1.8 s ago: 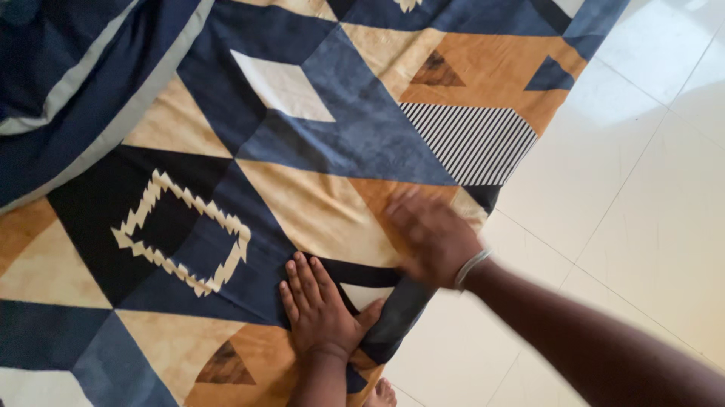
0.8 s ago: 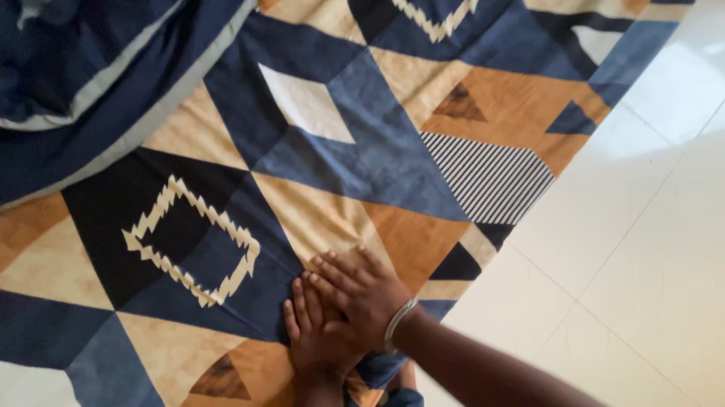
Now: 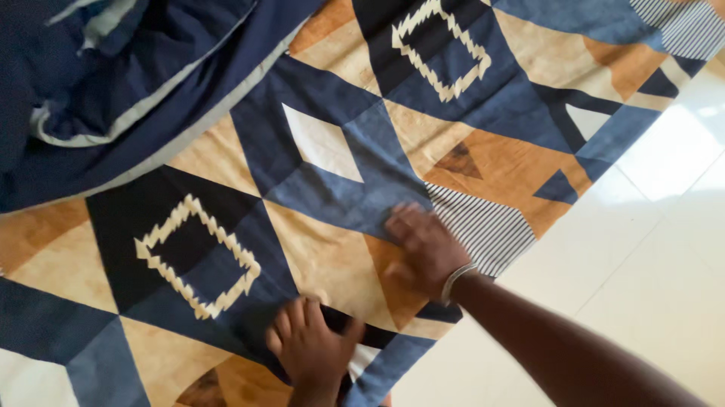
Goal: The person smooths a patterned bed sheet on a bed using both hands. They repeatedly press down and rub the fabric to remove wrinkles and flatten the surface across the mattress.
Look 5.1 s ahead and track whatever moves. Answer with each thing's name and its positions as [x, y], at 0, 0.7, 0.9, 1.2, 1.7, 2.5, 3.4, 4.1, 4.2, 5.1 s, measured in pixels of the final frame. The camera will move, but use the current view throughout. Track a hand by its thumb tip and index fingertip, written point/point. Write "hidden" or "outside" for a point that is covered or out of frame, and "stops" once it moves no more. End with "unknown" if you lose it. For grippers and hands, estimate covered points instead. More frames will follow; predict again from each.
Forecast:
geometric patterned bed sheet: [323, 203] [334, 188] [338, 187] [344, 191] [370, 171] [379, 168] [332, 170] [307, 180] [291, 190] [328, 173]
left hand: [361, 310]/[316, 291] [429, 267]/[372, 227] [426, 263]/[372, 224] [420, 250]/[363, 224] [423, 242]/[374, 226] [423, 245]/[370, 234] [425, 251]/[379, 235] [422, 250]/[379, 232] [421, 250]/[379, 231] [417, 257]/[375, 238]
right hand: [392, 267]/[396, 218] [447, 213]/[463, 168] [407, 267]/[403, 211] [488, 170]/[512, 133] [516, 162]/[527, 117] [494, 142]/[506, 101] [383, 203]/[358, 154] [332, 132]/[346, 70] [317, 202]/[294, 147] [341, 120]/[359, 69]

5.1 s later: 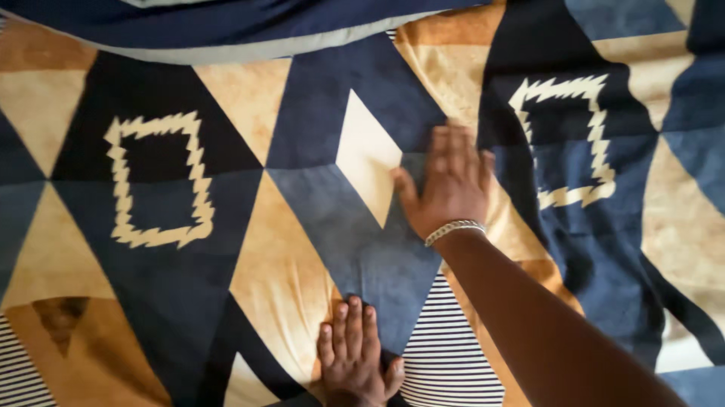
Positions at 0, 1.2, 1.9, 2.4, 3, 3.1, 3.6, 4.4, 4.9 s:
geometric patterned bed sheet: [357, 215] [401, 198] [446, 208] [455, 213] [464, 225] [469, 227] [463, 224] [490, 195] [491, 192]
left hand: [399, 356]/[367, 308] [387, 362]/[349, 314] [385, 361]/[348, 315] [378, 360]/[339, 315] [373, 359]/[338, 314] [377, 358]/[341, 313] [371, 358]/[334, 314] [527, 286]/[494, 216] [516, 302]/[453, 232]
right hand: [400, 168]/[449, 125] [404, 207]/[448, 156] [530, 226]/[597, 204] [486, 277]/[547, 237] [553, 343]/[594, 284] [594, 318]/[647, 273] [598, 294]/[643, 258] [533, 320]/[574, 299] [533, 322]/[571, 305]

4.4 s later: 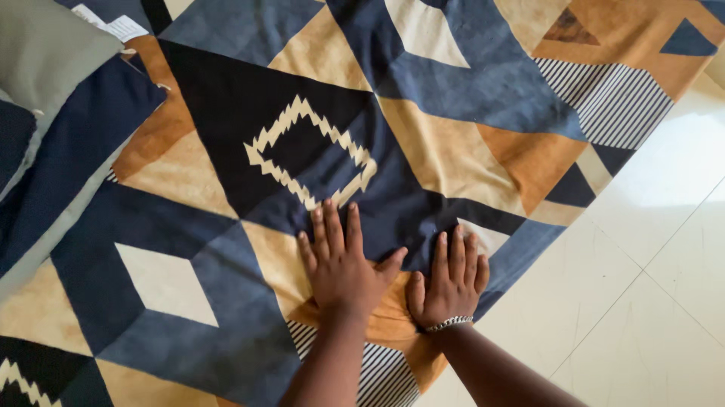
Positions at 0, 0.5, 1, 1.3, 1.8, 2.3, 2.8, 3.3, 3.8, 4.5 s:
geometric patterned bed sheet: [340, 181] [342, 175] [339, 185] [337, 202] [353, 218] [374, 203] [371, 206] [378, 198] [387, 186] [399, 169]
left hand: [401, 249]/[349, 202] [398, 266]/[322, 234] [386, 270]/[316, 241] [391, 278]/[318, 244] [388, 285]/[317, 250] [385, 284]/[316, 250] [380, 286]/[309, 256] [378, 281]/[309, 252] [377, 287]/[312, 260] [377, 286]/[310, 259]
right hand: [419, 271]/[446, 235] [420, 272]/[448, 239] [391, 309]/[409, 251] [443, 238]/[498, 193] [462, 253]/[495, 193] [482, 273]/[500, 200] [505, 260]/[516, 192] [492, 256]/[497, 192] [509, 249]/[517, 180] [571, 181]/[614, 119]

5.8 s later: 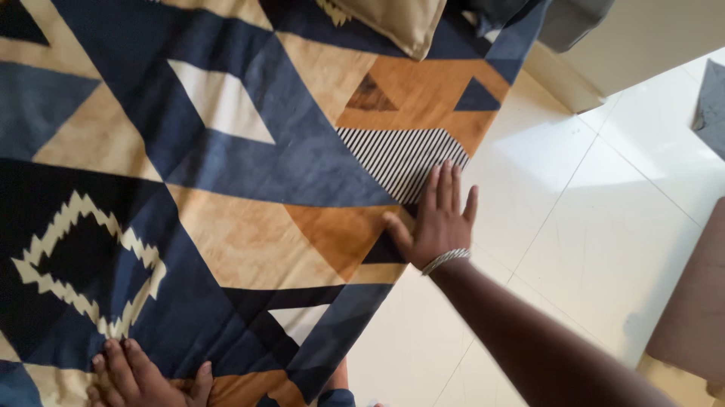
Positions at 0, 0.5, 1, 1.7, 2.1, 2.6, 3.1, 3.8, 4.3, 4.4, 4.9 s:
geometric patterned bed sheet: [227, 192] [208, 188] [219, 176] [229, 167] [229, 166] [235, 161] [251, 163] [286, 174] [295, 180] [291, 181] [282, 175]
left hand: [201, 355]/[125, 342] [324, 276]/[251, 250] [328, 301]/[260, 280] [331, 297]/[265, 276] [324, 300]/[260, 279] [322, 307]/[256, 288] [326, 310]/[257, 289] [326, 313]/[260, 287] stops
right hand: [384, 212]/[440, 166] [362, 258]/[369, 202] [405, 287]/[392, 244] [467, 169]/[474, 133] [458, 201]/[438, 203] [454, 192]/[442, 205] [441, 195]/[482, 160] [472, 170]/[492, 162] [453, 146]/[472, 112] [461, 140]/[490, 101] [411, 169]/[431, 107]

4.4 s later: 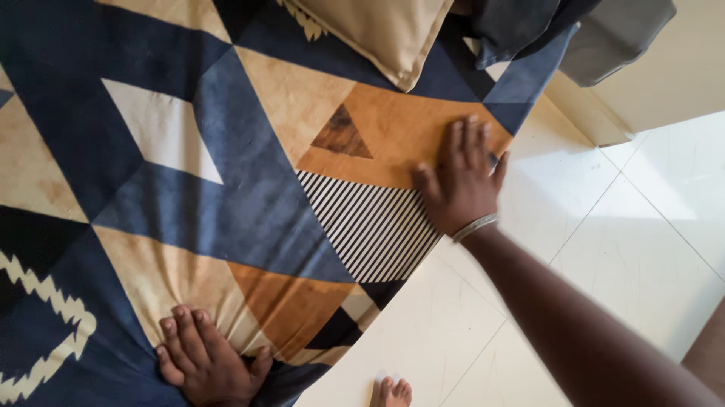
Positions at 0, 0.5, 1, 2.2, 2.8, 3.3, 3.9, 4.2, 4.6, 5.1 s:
geometric patterned bed sheet: [232, 198] [222, 191] [189, 188] [89, 190] [86, 197] [80, 190] [108, 176] [101, 168] [103, 151] [77, 117]
left hand: [264, 344]/[198, 311] [260, 345]/[196, 310] [251, 344]/[195, 309] [204, 315]/[163, 260] [202, 281]/[159, 199] [170, 235]/[127, 144] [131, 87]/[59, 10] [209, 184]/[210, 82] [221, 91]/[170, 9] [237, 46]/outside
right hand: [427, 165]/[463, 125] [366, 194]/[396, 128] [300, 281]/[316, 244] [324, 203]/[349, 155] [312, 214]/[346, 171] [303, 223]/[338, 180] [300, 224]/[338, 185] [303, 219]/[339, 179] [303, 220]/[337, 181] [311, 220]/[349, 179]

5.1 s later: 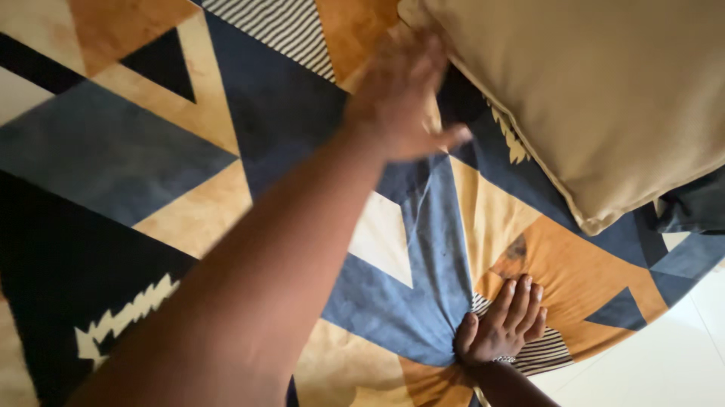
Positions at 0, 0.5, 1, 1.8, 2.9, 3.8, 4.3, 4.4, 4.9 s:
geometric patterned bed sheet: [278, 170] [292, 204] [305, 205] [309, 195] [298, 207] [276, 213] [265, 206] [284, 206] [282, 224]
left hand: [462, 149]/[446, 59] [539, 285]/[526, 177] [341, 120]/[274, 25] [349, 120]/[288, 36] [424, 243]/[419, 166] [385, 233]/[352, 151] [389, 269]/[357, 175] [401, 288]/[371, 194] [402, 287]/[369, 197]

